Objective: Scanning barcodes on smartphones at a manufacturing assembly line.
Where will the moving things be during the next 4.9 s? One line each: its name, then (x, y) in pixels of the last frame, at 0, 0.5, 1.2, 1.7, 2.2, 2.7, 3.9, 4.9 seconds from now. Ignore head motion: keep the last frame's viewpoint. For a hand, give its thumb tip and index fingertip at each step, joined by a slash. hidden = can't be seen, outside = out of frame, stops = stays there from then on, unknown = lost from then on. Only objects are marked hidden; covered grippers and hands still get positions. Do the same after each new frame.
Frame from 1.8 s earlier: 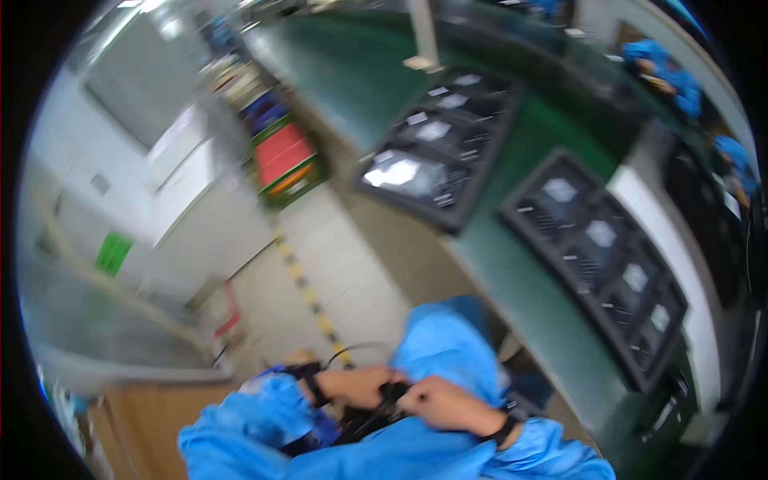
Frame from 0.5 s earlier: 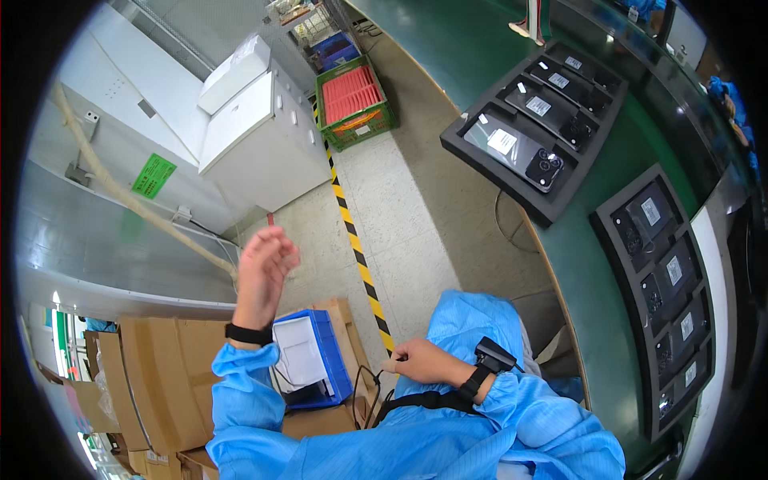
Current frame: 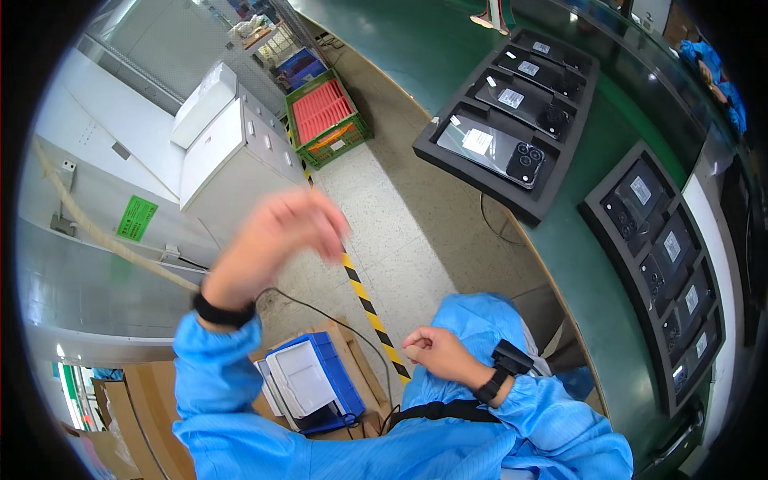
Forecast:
left hand: (329, 229)/(345, 230) (387, 437)/(385, 432) unknown
right hand: (405, 353)/(404, 348) (538, 403)/(534, 400) (740, 338)/(734, 322) (423, 251)/(434, 223) (633, 127)/(614, 152) unknown

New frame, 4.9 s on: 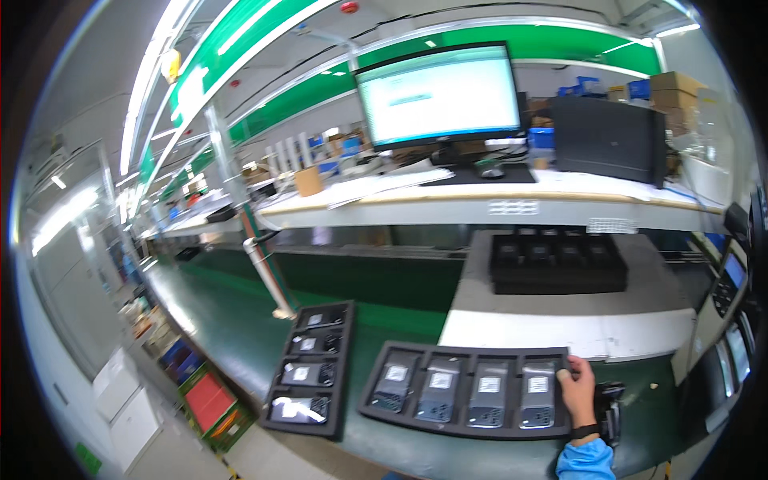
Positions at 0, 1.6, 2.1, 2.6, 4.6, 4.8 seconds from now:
black handheld barcode scanner: (610, 408) (610, 408) (610, 408) (612, 407) (594, 409) (594, 409)
right hand: (560, 375)/(568, 359) (570, 382)/(575, 368) (583, 376)/(589, 365) (607, 412)/(629, 391) (476, 418)/(475, 398) (389, 478)/(389, 477)

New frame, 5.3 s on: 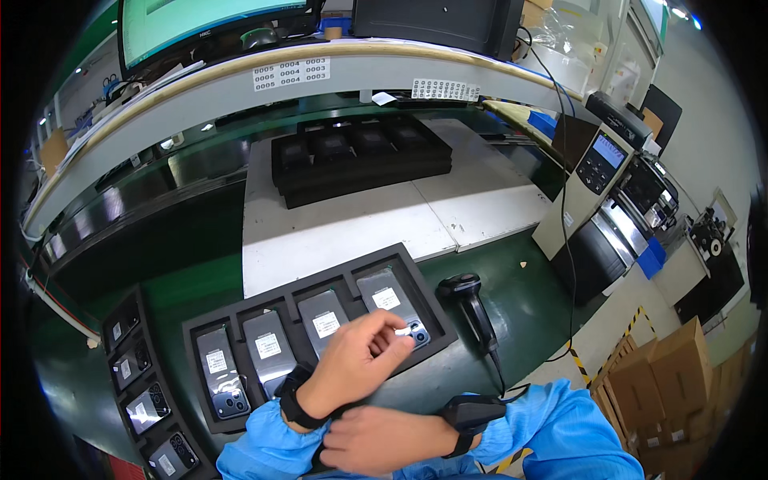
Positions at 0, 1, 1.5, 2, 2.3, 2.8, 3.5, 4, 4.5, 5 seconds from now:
left hand: (407, 343)/(403, 335) (454, 411)/(447, 410) (460, 414)/(452, 394) (377, 358)/(374, 344) (384, 357)/(382, 345) (419, 363)/(416, 357) (461, 453)/(455, 425) (428, 456)/(418, 430) (433, 447)/(428, 432) outside/(457, 458)
right hand: (343, 463)/(339, 455) (353, 478)/(348, 470) outside (484, 304)/(487, 289) (478, 304)/(478, 295) (511, 285)/(510, 278) outside outside outside/(342, 479) (338, 464)/(340, 456)

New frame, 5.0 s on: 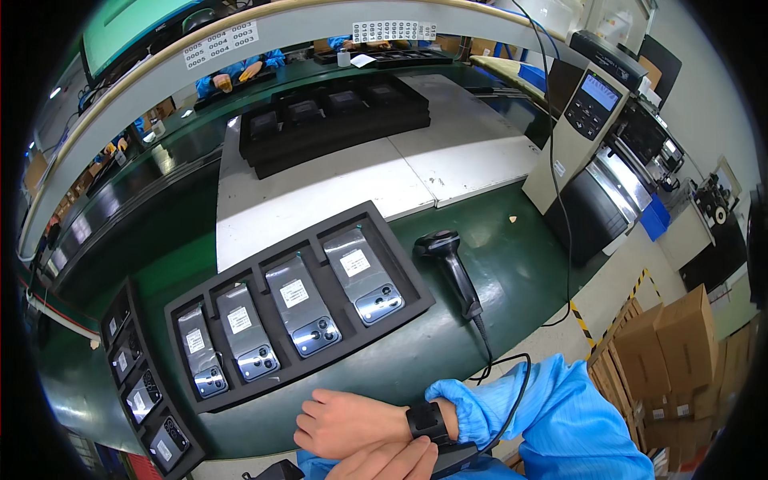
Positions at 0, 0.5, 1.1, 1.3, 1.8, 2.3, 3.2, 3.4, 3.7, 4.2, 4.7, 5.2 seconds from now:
black handheld barcode scanner: (452, 268) (452, 268) (452, 268) (452, 268) (452, 268) (452, 268) (452, 268) (452, 268) (452, 268) (452, 268) (452, 268) (467, 254)
left hand: (417, 474)/(431, 448) (424, 468)/(440, 445) (430, 454)/(418, 416) (427, 451)/(417, 413) (365, 420)/(338, 391) (265, 370)/(261, 374) (443, 475)/(425, 470) outside outside outside outside (299, 325)/(288, 320)
right hand: (319, 441)/(322, 433) (316, 439)/(317, 431) (323, 435)/(318, 427) (321, 434)/(317, 427) (329, 369)/(317, 363) (286, 442)/(268, 425) (284, 463)/(266, 461) (302, 479)/(276, 475) (316, 476)/outside (305, 479)/(279, 467) (370, 364)/(358, 358) (476, 270)/(486, 250)

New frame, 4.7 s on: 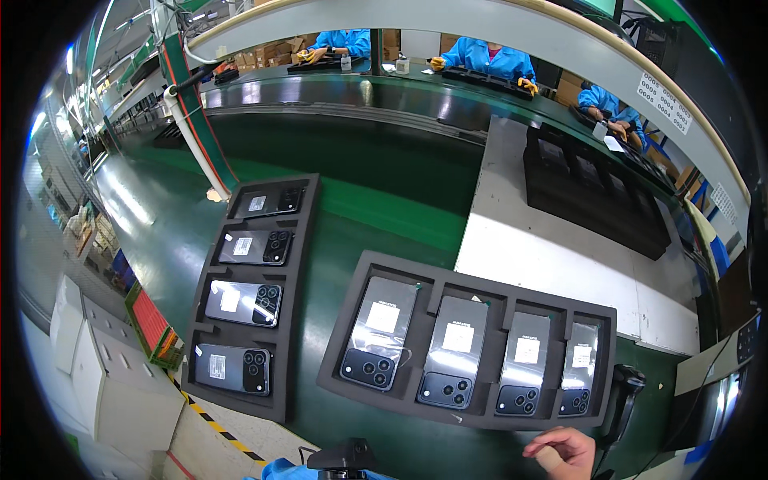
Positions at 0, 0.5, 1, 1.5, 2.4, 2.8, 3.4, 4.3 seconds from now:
black handheld barcode scanner: (623, 401) (626, 396) (625, 390) (623, 391) (624, 391) (626, 389) (644, 381) (625, 389)
right hand: (539, 451)/(534, 441) (621, 412)/(636, 401) (615, 397)/(616, 396) (615, 399)/(615, 398) (616, 397)/(615, 407) (616, 395)/(615, 404) (632, 385)/(632, 384) (615, 394)/(620, 390)

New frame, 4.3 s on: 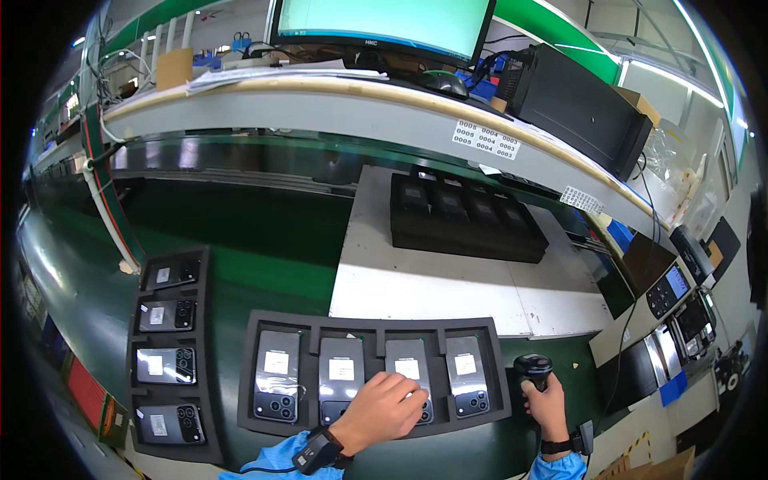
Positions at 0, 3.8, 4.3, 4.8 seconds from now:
small white printed label: hidden hidden (602, 353) (485, 387)
left hand: (418, 405)/(422, 400) (486, 416)/(496, 399) (488, 415)/(498, 397) (478, 427)/(491, 401)

